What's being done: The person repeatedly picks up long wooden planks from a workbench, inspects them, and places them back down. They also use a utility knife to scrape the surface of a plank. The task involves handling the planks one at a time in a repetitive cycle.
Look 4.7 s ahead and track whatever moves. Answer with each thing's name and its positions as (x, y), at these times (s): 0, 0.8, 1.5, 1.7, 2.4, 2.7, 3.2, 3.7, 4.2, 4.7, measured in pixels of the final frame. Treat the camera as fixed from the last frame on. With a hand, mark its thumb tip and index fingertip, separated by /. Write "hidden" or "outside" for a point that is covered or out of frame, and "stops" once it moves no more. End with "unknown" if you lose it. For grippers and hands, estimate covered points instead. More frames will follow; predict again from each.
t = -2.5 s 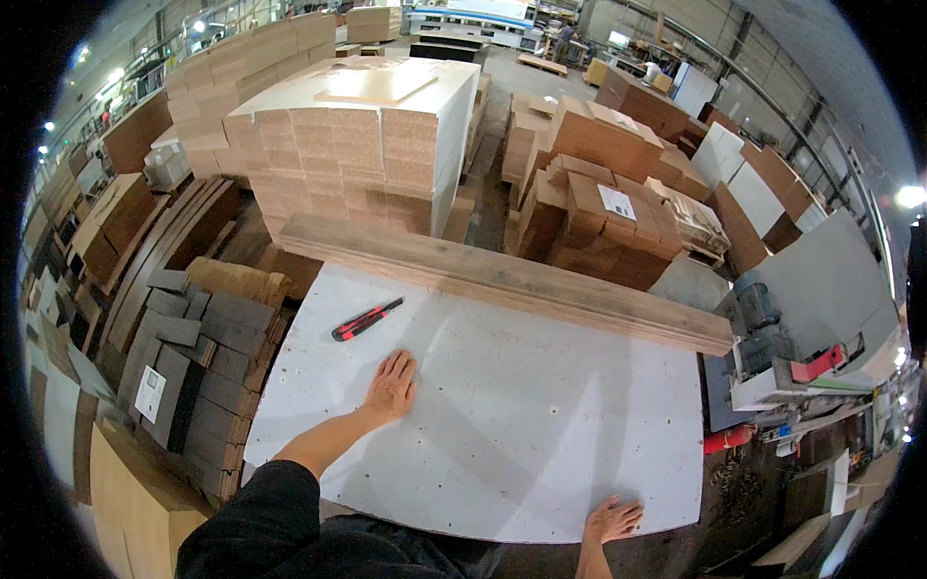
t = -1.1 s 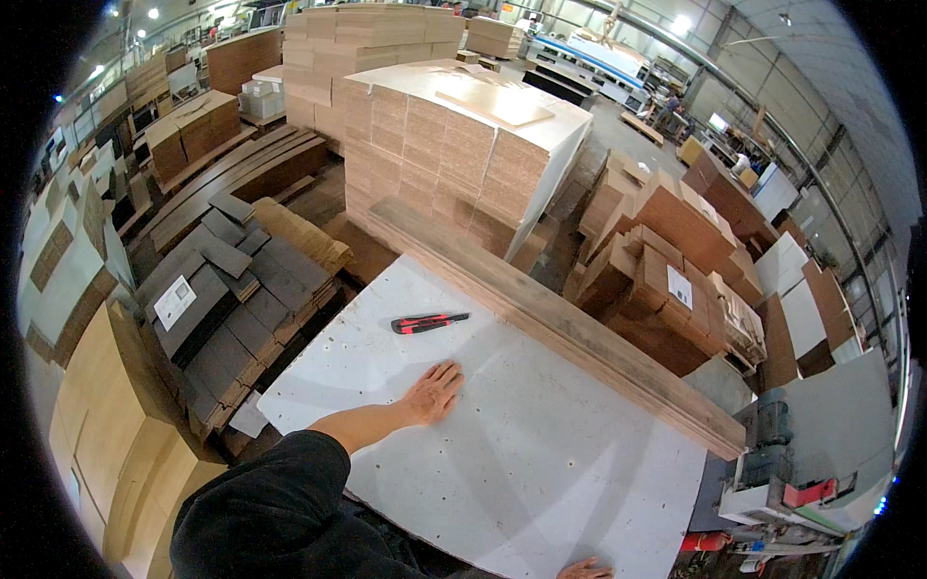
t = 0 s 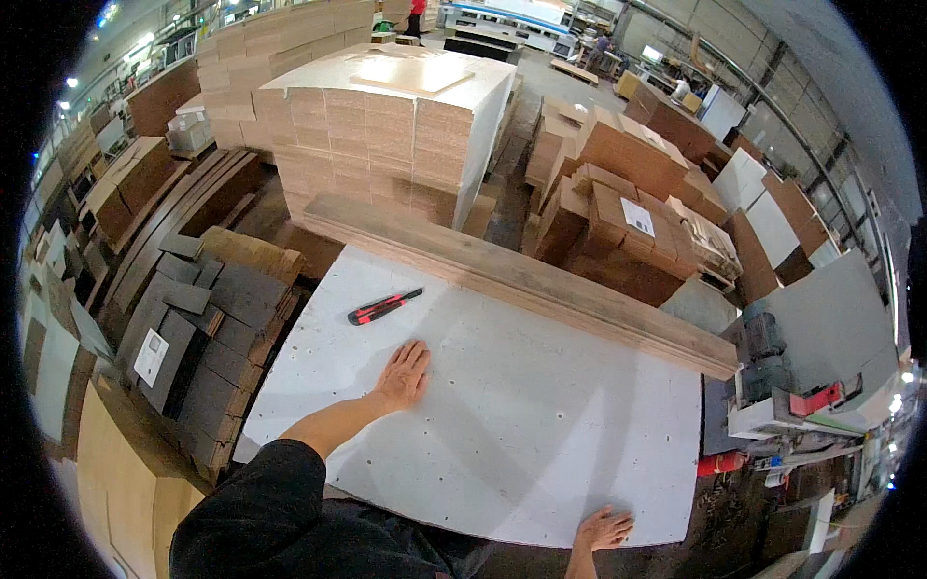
left hand: (426, 378)/(429, 355) (426, 379)/(430, 354) (423, 373)/(429, 352) (409, 368)/(416, 347) (423, 378)/(429, 356) stops

